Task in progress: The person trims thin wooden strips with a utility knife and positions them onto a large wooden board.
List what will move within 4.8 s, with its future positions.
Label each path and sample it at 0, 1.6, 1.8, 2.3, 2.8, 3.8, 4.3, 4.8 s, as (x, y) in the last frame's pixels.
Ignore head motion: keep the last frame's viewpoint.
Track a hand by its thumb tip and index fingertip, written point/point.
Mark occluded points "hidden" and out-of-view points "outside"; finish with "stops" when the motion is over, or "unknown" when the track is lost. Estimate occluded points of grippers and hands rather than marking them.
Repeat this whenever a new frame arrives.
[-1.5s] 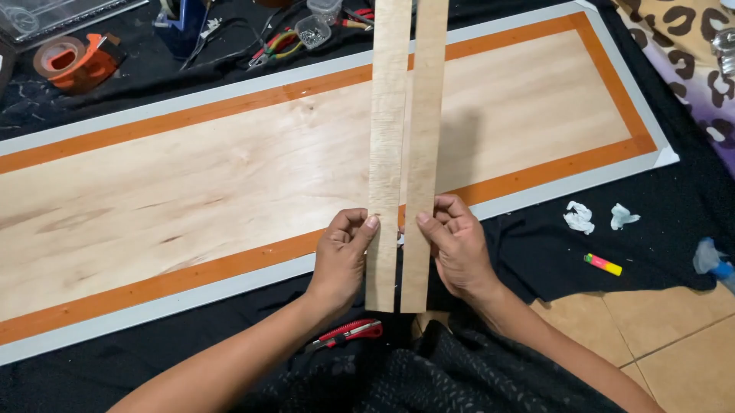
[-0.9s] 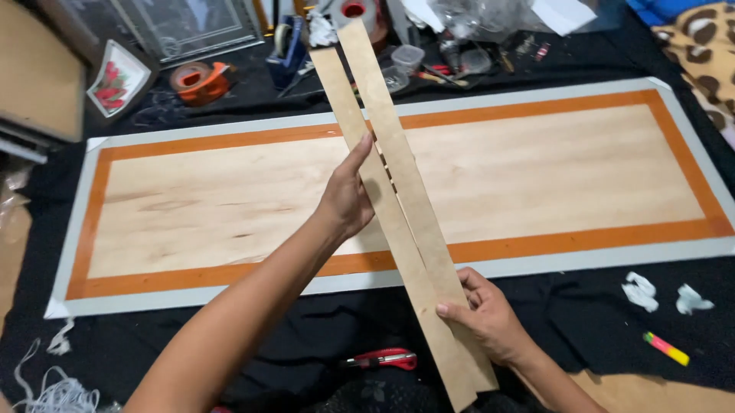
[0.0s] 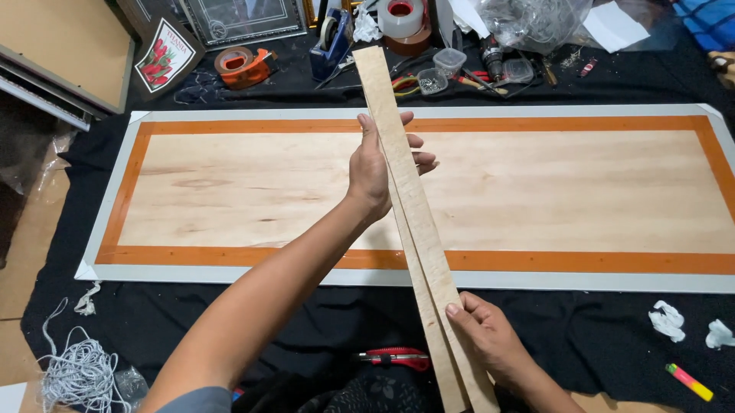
thin wooden strip with a small knot: (407, 235) (389, 250) (388, 255) (384, 263) (385, 264) (387, 250) (384, 243) (342, 243)
thin plain wooden strip: (423, 229) (422, 246) (420, 251) (413, 258) (411, 258) (411, 244) (409, 238) (367, 235)
left hand: (358, 111)/(412, 115) (388, 154)/(384, 157) (391, 161)/(385, 163) (390, 169)/(390, 169) (391, 158)/(390, 160) (395, 162)/(387, 166) (392, 155)/(384, 158) (341, 163)/(322, 165)
right hand: (448, 305)/(450, 322) (445, 313)/(447, 309) (444, 314)/(446, 310) (429, 323)/(437, 324) (427, 325)/(435, 326) (433, 332)/(439, 331) (428, 325)/(434, 323) (403, 362)/(396, 352)

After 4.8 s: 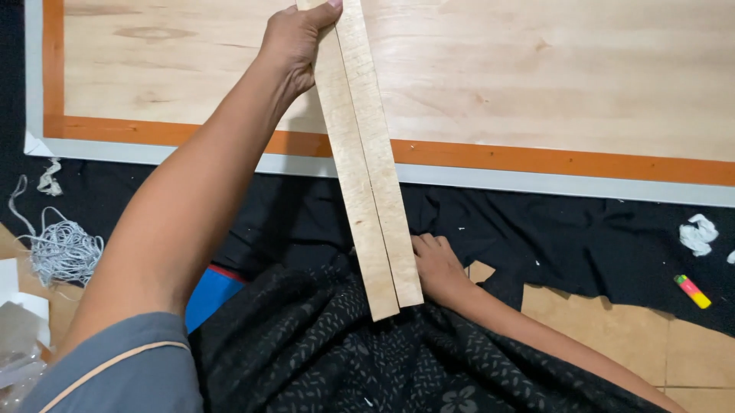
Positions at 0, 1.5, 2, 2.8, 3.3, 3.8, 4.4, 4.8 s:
thin wooden strip with a small knot: (341, 126) hidden hidden (371, 161) (371, 163) (369, 162) (373, 149) (375, 150)
thin plain wooden strip: (373, 117) (397, 164) (401, 163) (399, 157) (400, 159) (401, 158) (403, 151) (407, 145)
red utility knife: hidden (425, 256) (425, 254) (426, 256) (433, 255) (439, 255) (482, 235) (468, 239)
right hand: (403, 259)/(396, 249) (406, 257)/(406, 249) (403, 252)/(410, 252) (399, 257)/(411, 246) (411, 256)/(406, 239) (422, 253)/(404, 240) (444, 259)/(429, 242) (431, 248)/(431, 242)

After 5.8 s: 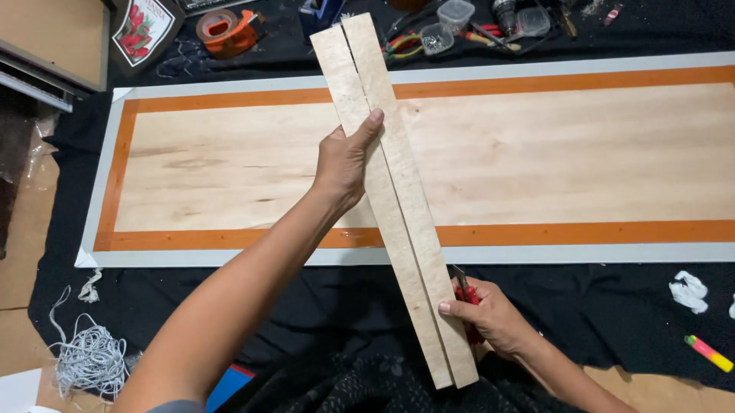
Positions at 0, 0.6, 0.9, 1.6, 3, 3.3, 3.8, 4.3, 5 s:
thin wooden strip with a small knot: (385, 209) (465, 177) (510, 211) (598, 402) outside outside outside outside (566, 394)
thin plain wooden strip: (411, 198) (483, 182) outside outside stops
red utility knife: (469, 301) (533, 299) outside outside outside outside outside outside outside
left hand: (378, 112)/(376, 114) (448, 136)/(443, 147) (487, 182)/(487, 187) (582, 336)/(567, 323) (590, 402)/(616, 381) (581, 407)/(605, 387) (589, 408)/(615, 390) outside outside
right hand: (439, 305)/(441, 299) (497, 298)/(503, 293) (689, 380)/(706, 384) outside outside outside outside outside outside

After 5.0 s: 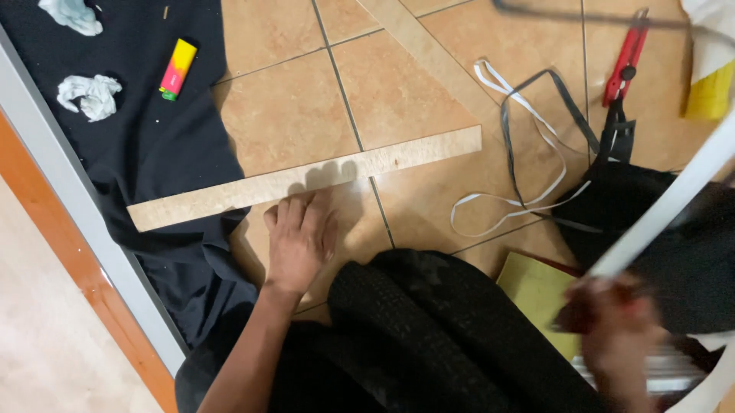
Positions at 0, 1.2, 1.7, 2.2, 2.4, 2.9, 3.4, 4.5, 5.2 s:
red utility knife: (614, 307) hidden (403, 220) (428, 208) (432, 201) (437, 199) (437, 199) (436, 193) (429, 187)
steel ruler: (672, 201) hidden (427, 121) (373, 120) (379, 122) (383, 114) (383, 113) (383, 115) (385, 121)
dark gray plastic strapping loop: (597, 16) hidden (712, 76) stops
white plastic strap: (534, 172) hidden (559, 129) stops
left hand: (335, 210)/(328, 185) (389, 183)/(383, 144) (385, 179)/(383, 141) (396, 185)/(385, 139) (399, 185)/(391, 136) (401, 185)/(392, 134) (401, 184)/(392, 133) (401, 186)/(390, 136) (394, 177)/(388, 148)

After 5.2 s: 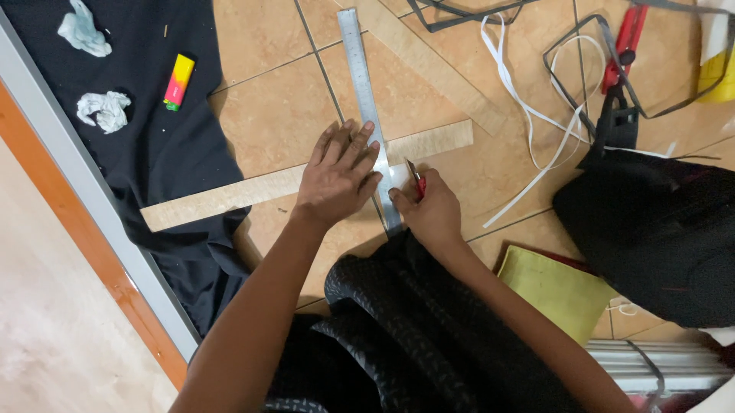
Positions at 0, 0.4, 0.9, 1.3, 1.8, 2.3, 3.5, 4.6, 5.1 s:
red utility knife: (419, 184) (416, 185) (395, 175) stops
right hand: (391, 191)/(413, 185) (404, 196)/(417, 169) (397, 178)/(396, 148) (394, 177)/(392, 147) (394, 176)/(394, 147) (393, 180)/(389, 153) (405, 188)/(399, 156) stops

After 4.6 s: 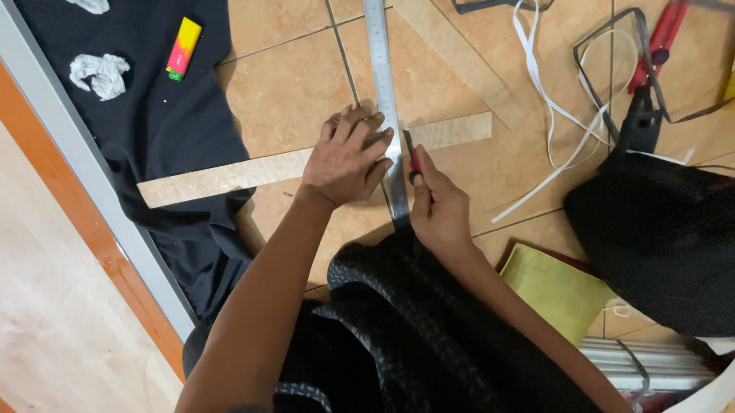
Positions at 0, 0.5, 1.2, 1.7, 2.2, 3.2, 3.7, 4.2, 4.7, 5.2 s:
red utility knife: (415, 162) (411, 164) (407, 182) (415, 162) (406, 167) (408, 163) (425, 202) (540, 120) (560, 106) (417, 154)
steel ruler: (387, 103) (387, 103) (387, 103) (387, 103) (387, 103) (387, 103) (387, 103) (399, 96) (532, 25) (551, 55)
left hand: (393, 163)/(392, 134) (393, 162)/(394, 133) (393, 163)/(391, 136) (393, 161)/(393, 134) (394, 162)/(391, 135) (381, 145)/(371, 118) (378, 144)/(371, 121) (380, 147)/(370, 120) (382, 148)/(379, 119) (380, 144)/(386, 115)
right hand: (421, 179)/(420, 149) (416, 178)/(415, 148) (414, 203)/(409, 171) (419, 180)/(418, 149) (413, 182)/(410, 152) (415, 173)/(408, 138) (407, 205)/(427, 170) (493, 135)/(535, 121) (525, 116)/(558, 103) (408, 162)/(410, 125)

